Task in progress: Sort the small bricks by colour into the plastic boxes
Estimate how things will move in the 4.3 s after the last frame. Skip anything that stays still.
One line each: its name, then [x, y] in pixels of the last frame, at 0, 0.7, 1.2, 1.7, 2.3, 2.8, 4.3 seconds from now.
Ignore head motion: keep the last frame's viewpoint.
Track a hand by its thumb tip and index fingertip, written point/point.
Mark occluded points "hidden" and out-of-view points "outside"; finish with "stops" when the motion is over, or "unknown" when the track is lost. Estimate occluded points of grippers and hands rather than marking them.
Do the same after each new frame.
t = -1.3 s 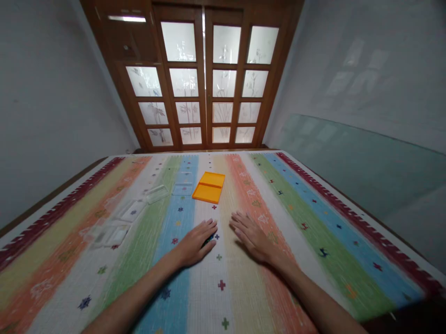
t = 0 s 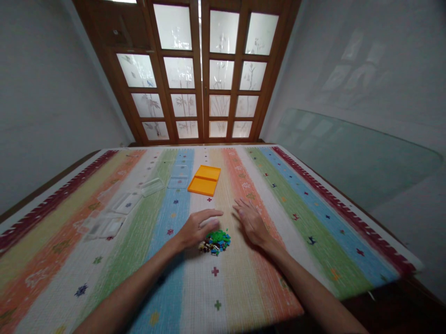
orange plastic box: [204, 180] [204, 180] [204, 180] [203, 181] [211, 188] [214, 194] [214, 195]
clear plastic box: [178, 177] [178, 177] [178, 177] [178, 177] [178, 177] [178, 177] [179, 189]
left hand: [218, 221]/[223, 217] [186, 225]/[181, 236] [177, 221]/[186, 215] [176, 223]/[187, 213] [181, 223]/[187, 218] [181, 223]/[188, 219] [184, 203]/[186, 204]
right hand: [240, 212]/[230, 208] [235, 218]/[227, 214] [230, 216]/[225, 211] [209, 198]/[207, 194] [222, 203]/[221, 207] [226, 212]/[222, 215] [225, 214]/[221, 205]

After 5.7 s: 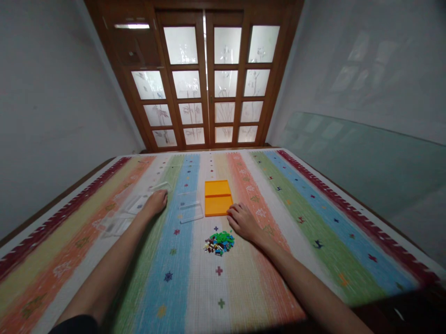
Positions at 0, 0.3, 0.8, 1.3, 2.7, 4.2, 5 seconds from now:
clear plastic box: [160, 187] [161, 197] [164, 213] [164, 214] stops
clear plastic box: [135, 204] [135, 204] [135, 204] [135, 204] [128, 192] [246, 202] [247, 203]
clear plastic box with white label: [115, 226] [115, 226] [115, 226] [115, 226] hidden [112, 227] [112, 210]
left hand: [166, 196]/[169, 197] [166, 208]/[171, 208] [168, 231]/[175, 229] [168, 232]/[175, 228] [132, 200]/[133, 204] [124, 236]/[122, 229] [119, 222]/[122, 220]
right hand: [228, 217]/[227, 218] [228, 217]/[227, 217] [228, 217]/[227, 217] [229, 217]/[227, 217] [232, 214]/[227, 207] [245, 214]/[245, 218] [245, 219]/[239, 214]

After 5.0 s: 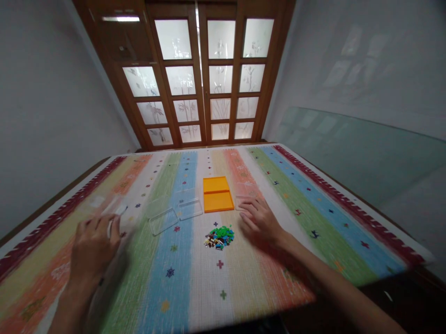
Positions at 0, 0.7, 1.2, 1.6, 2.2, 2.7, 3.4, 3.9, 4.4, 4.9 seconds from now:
clear plastic box with white label: [109, 210] [258, 204] [273, 201] [273, 200] [274, 203] [271, 204] stops
small white brick: hidden hidden hidden hidden hidden hidden hidden [205, 240] [187, 224] [160, 215]
left hand: [118, 221]/[121, 219] [218, 239]/[223, 235] [195, 231]/[200, 232] [198, 236]/[195, 245] [197, 235]/[193, 245] [195, 233]/[189, 244] [196, 237]/[198, 240] [204, 243]/[205, 247] [186, 227]/[187, 228] [159, 218]/[159, 218]
right hand: [244, 213]/[238, 209] [256, 223]/[252, 222] [268, 213]/[268, 216] [268, 213]/[267, 215] [270, 211]/[268, 208] [268, 206]/[260, 208] [251, 222]/[248, 223] stops

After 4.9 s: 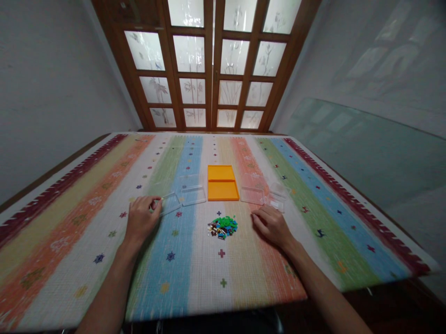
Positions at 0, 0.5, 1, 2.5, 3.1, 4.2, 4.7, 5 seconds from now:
small white brick: [162, 199] [164, 203] [167, 207] stops
left hand: [160, 203]/[160, 202] [173, 206]/[176, 202] [207, 227]/[210, 227] [194, 195]/[194, 198] [192, 203]/[198, 199] [204, 220]/[203, 225] stops
right hand: [255, 215]/[251, 219] [255, 215]/[251, 218] [255, 215]/[253, 218] [255, 216]/[252, 220] [255, 216]/[251, 220] [229, 225]/[223, 228] [230, 224]/[226, 226] [230, 222]/[227, 225]

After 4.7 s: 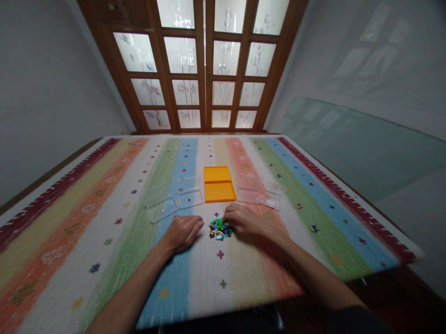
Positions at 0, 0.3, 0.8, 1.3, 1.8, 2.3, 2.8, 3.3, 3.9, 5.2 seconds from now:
few small green bricks: hidden hidden hidden [224, 222] [225, 200] [222, 188] [219, 193] stops
right hand: [227, 225]/[224, 226] [227, 223]/[225, 225] [227, 225]/[220, 226] [228, 225]/[224, 226] [227, 203]/[224, 203] [223, 194]/[221, 193] [224, 191]/[220, 189] [239, 223]/[236, 223] [236, 224]/[234, 225] [229, 230]/[227, 234]

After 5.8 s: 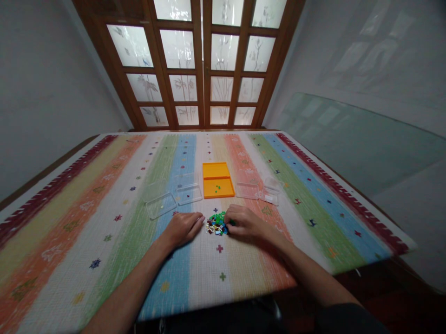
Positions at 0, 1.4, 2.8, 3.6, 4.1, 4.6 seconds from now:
few small blue bricks: [226, 225] [247, 193] stops
left hand: [203, 220]/[203, 222] [203, 220]/[202, 222] [203, 232]/[208, 232] [201, 233]/[202, 236] [201, 232]/[203, 236] [197, 228]/[199, 229]
right hand: [228, 224]/[227, 228] [257, 189]/[253, 187] [218, 229]/[212, 227] [212, 231]/[210, 231] [212, 230]/[210, 229] [210, 230]/[209, 232]

